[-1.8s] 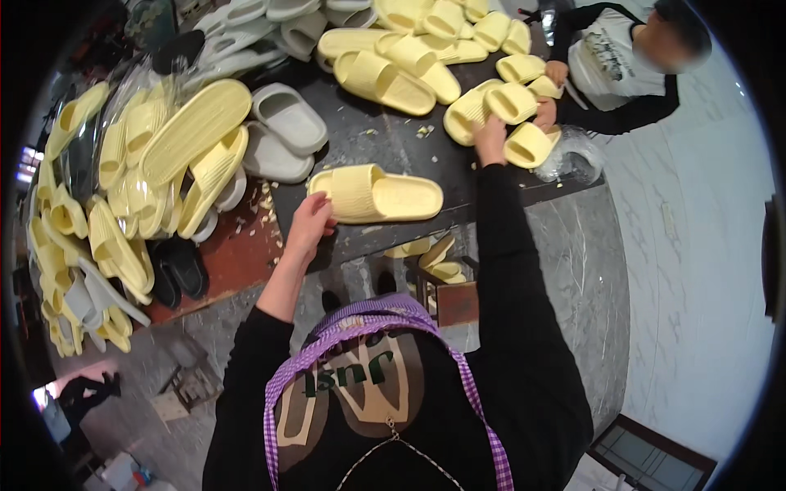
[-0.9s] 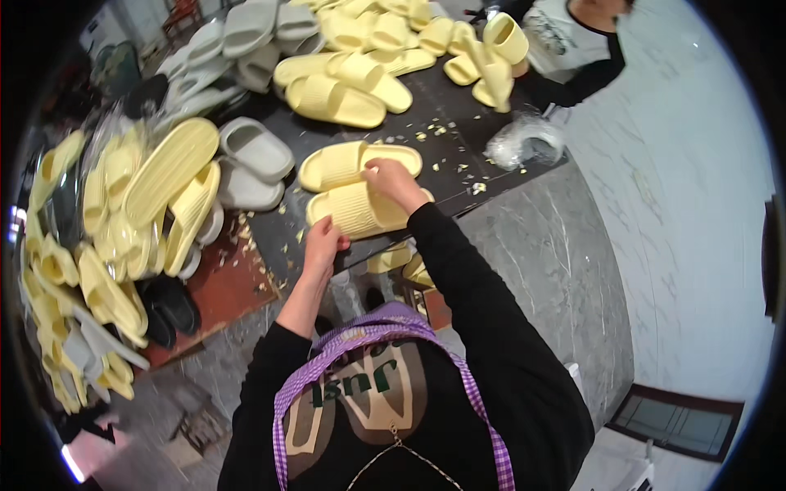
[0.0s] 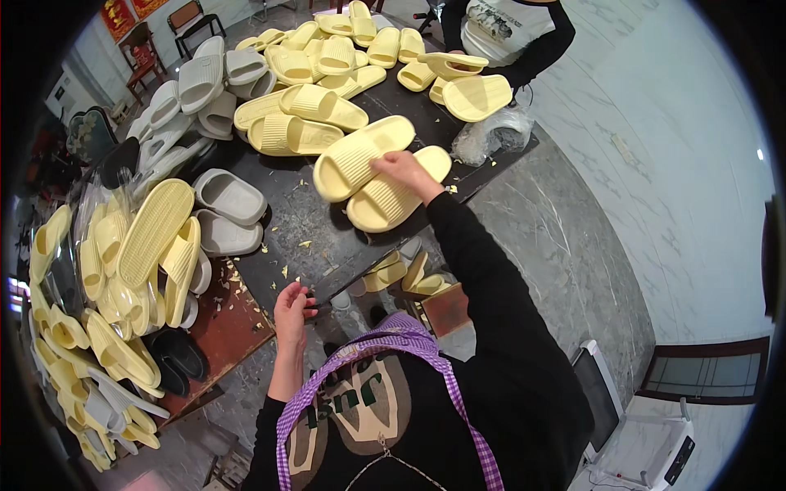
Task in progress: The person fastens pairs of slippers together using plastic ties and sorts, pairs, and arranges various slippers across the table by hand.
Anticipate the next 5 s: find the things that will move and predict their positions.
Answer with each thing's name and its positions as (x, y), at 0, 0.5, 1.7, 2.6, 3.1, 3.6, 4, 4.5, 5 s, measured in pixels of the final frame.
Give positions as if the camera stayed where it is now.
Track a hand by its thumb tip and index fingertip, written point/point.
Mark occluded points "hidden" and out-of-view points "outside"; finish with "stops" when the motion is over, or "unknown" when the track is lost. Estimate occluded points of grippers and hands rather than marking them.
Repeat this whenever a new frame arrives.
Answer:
yellow slipper: (395, 191) (411, 166) (396, 181) stops
yellow slipper: (360, 156) (383, 130) (354, 156) stops
yellow slipper: (119, 347) (119, 347) (131, 368) (210, 314) (306, 249) (349, 214) stops
yellow slipper: (66, 329) (66, 329) (66, 329) (76, 318) (137, 298) (280, 235) (284, 191) stops
yellow slipper: (476, 97) (476, 97) (476, 97) (476, 97) (476, 97) (476, 97) (424, 140) (424, 113) (431, 139)
yellow slipper: (454, 65) (454, 65) (454, 65) (454, 65) (454, 65) (454, 65) (454, 65) (367, 106) (380, 124)
left hand: (301, 295)/(299, 284) (279, 312)/(275, 305) (136, 366)/(132, 362) (96, 324)/(96, 317) (165, 331)/(162, 321) (283, 295)/(277, 288) (269, 268)/(256, 260) (348, 108)/(358, 117) (351, 171)/(344, 151)
right hand: (371, 163)/(379, 172) (409, 128)/(409, 125) (160, 358)/(151, 346) (259, 305)/(249, 282) (326, 250)/(321, 235) (396, 205)/(396, 199) (429, 161)/(427, 157) (425, 138)/(419, 137) (432, 168)/(421, 163)

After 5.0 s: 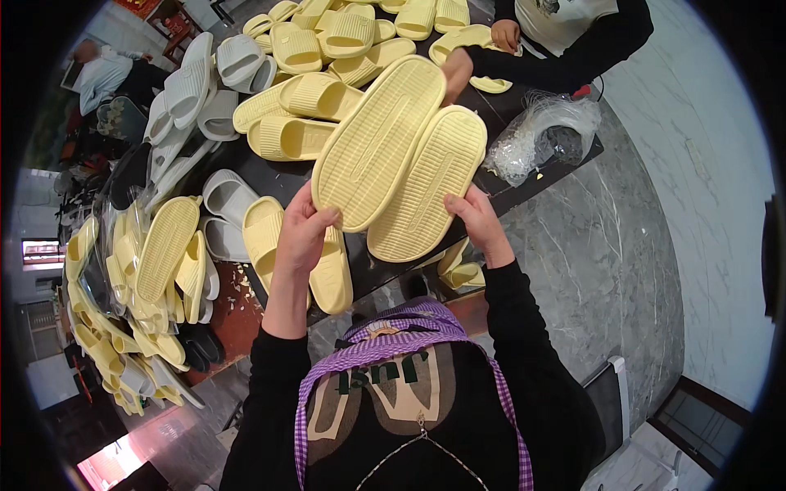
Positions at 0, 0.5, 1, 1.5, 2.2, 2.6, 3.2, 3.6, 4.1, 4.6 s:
yellow slipper: (429, 184) (402, 221) (376, 202) (384, 193) (376, 195) (377, 199) (371, 210) (361, 214) (345, 224) (295, 173)
yellow slipper: (378, 142) (353, 173) (334, 179) (336, 170) (331, 172) (330, 176) (323, 184) (318, 188) (305, 195) (301, 208)
left hand: (336, 209)/(335, 176) (322, 236)/(317, 203) (319, 232)/(314, 202) (310, 226)/(308, 198) (305, 223)/(306, 200) (305, 229)/(306, 204) (303, 238)/(303, 213) (303, 240)/(303, 217) (301, 231)/(306, 209) (264, 212)/(285, 205)
right hand: (449, 194)/(440, 182) (433, 200)/(425, 187) (431, 189)/(419, 182) (425, 185)/(414, 176) (421, 179)/(410, 179) (420, 185)/(410, 176) (415, 191)/(404, 179) (414, 190)/(403, 179) (420, 184)/(406, 179) (394, 129)/(388, 136)

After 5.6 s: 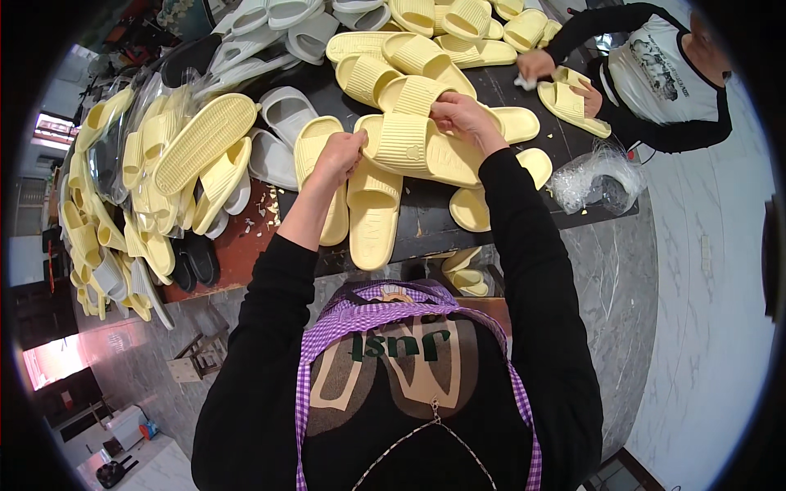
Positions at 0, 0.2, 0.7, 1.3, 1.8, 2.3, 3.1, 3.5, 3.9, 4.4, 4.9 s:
yellow slipper: (481, 203) (481, 203) (481, 203) (481, 203) (481, 203) (481, 203) (481, 203) (481, 203) (481, 203) (500, 195) (494, 188)
yellow slipper: (425, 101) (428, 100) (439, 106) (447, 111) (450, 70) (469, 74) (493, 71) (499, 66) (647, 169) stops
yellow slipper: (418, 150) (419, 151) (425, 155) (421, 157) (441, 135) (464, 138) (504, 127) (508, 119) (542, 97) stops
left hand: (365, 132)/(361, 149) (369, 140)/(367, 156) (377, 118)/(373, 116) (398, 109)/(399, 117) (400, 85)/(401, 89) (423, 83)/(427, 86) (473, 75)/(475, 77) (483, 72)/(483, 72) (501, 68)/(498, 51) (298, 208)/(292, 201) (344, 218)/(329, 201)
right hand: (433, 104)/(428, 105) (426, 111)/(427, 114) (473, 103)/(466, 106) (484, 185)/(483, 173) (534, 193)/(534, 182) (533, 199)/(533, 191) (523, 203)/(524, 194) (521, 205)/(524, 195) (520, 204)/(525, 194) (507, 196)/(509, 190) (502, 189)/(502, 185)

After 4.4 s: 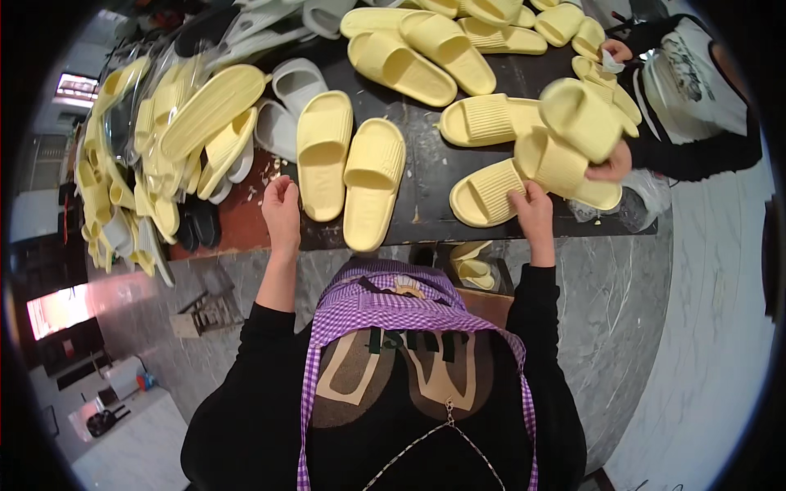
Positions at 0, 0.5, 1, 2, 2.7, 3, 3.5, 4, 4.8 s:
yellow slipper: (497, 191) (495, 182) (464, 173) stops
yellow slipper: (372, 183) (372, 183) (372, 183) (396, 177) (400, 176) (404, 159) (363, 180) stops
yellow slipper: (323, 155) (313, 154) (321, 161) (331, 201) (335, 201) (335, 201) (325, 216) (322, 197) (322, 197)
yellow slipper: hidden hidden hidden (142, 213) (142, 213) (142, 213) (142, 213) (142, 213) (160, 211)
left hand: (293, 184)/(289, 177) (338, 198)/(324, 180) (320, 199)/(319, 188) (331, 241)/(334, 228) (308, 234)/(301, 215) (267, 235)/(261, 219) (151, 219)/(151, 215) (141, 246)/(142, 248) (174, 272)/(163, 271)
right hand: (512, 192)/(514, 187) (507, 184)/(508, 180) (426, 203)/(435, 189) (421, 178)/(428, 172) (424, 168)/(427, 165) (425, 159)/(430, 151) (293, 181)/(290, 171) (279, 220)/(276, 215) (144, 195)/(142, 180)

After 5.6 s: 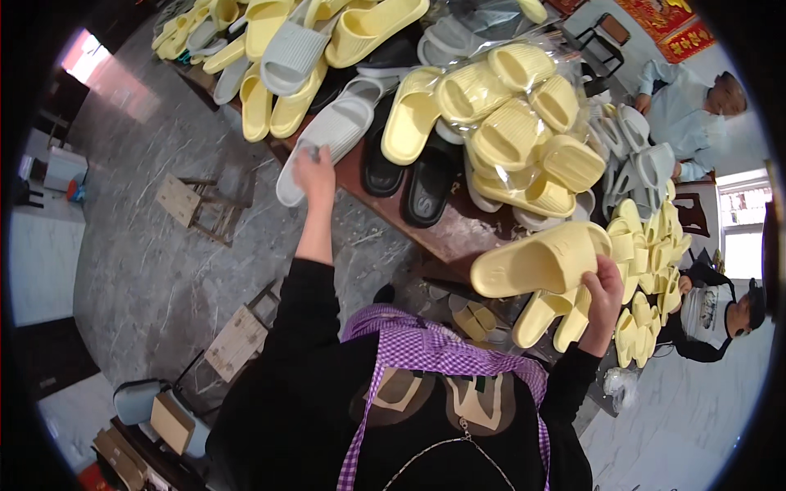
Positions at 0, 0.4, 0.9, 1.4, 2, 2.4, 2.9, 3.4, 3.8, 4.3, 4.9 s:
yellow slipper: (572, 322) (572, 322) (572, 322) (572, 322) (572, 322) (575, 310) (590, 346) (590, 355) (591, 361) (591, 352) (587, 337)
yellow slipper: (540, 260) (561, 294) (581, 314) (587, 359) (553, 347) (562, 325) (583, 340) (590, 337) (594, 343) (589, 329) (580, 318)
gray slipper: (325, 145) (342, 109) (492, 266) (518, 265) (511, 270) stops
left hand: (326, 145)/(310, 144) (325, 125)/(333, 131) (463, 247)/(473, 244) (523, 267)/(521, 275) (536, 348)/(542, 337) (544, 328)/(550, 314) (572, 335)/(572, 329) (579, 337)/(583, 350) (583, 341)/(586, 355) (578, 330)/(577, 338) (566, 307)/(565, 299)
right hand: (584, 274)/(588, 257) (607, 311)/(612, 297) (618, 334)/(622, 325) (622, 347)/(620, 344) (590, 318)/(589, 315) (589, 316)/(591, 313) (597, 357)/(599, 351) (584, 363)/(580, 347) (580, 363)/(578, 351) (583, 353)/(581, 344) (595, 350)/(595, 347)

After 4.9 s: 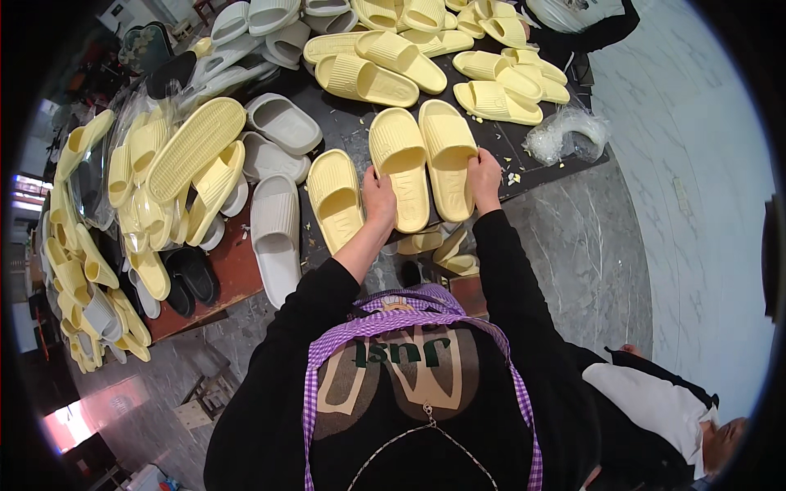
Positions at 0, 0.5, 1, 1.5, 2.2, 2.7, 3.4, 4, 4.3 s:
yellow slipper: (336, 199) (336, 199) (345, 209) (353, 201) (360, 198) (363, 195) (357, 190) stops
yellow slipper: (195, 149) (195, 149) (195, 149) (197, 151) (225, 159) stops
yellow slipper: (215, 190) (215, 190) (215, 190) (215, 190) (215, 190) (235, 179) (257, 171) (266, 165) (266, 165)
yellow slipper: (149, 270) (149, 270) (149, 270) (149, 270) (149, 270) (149, 270) (149, 270) (151, 268) (160, 290)
left hand: (384, 175)/(380, 168) (397, 225)/(395, 210) (265, 279)/(268, 273) (188, 176)/(172, 168) (210, 233)/(193, 234) (208, 235)/(212, 236) (239, 230)/(244, 221) (162, 283)/(168, 282) (180, 305)/(183, 302)
right hand: (473, 156)/(473, 152) (453, 171)/(455, 162) (364, 191)/(371, 185) (373, 181)/(380, 176) (379, 177)/(382, 166) (387, 174)/(388, 164) stops

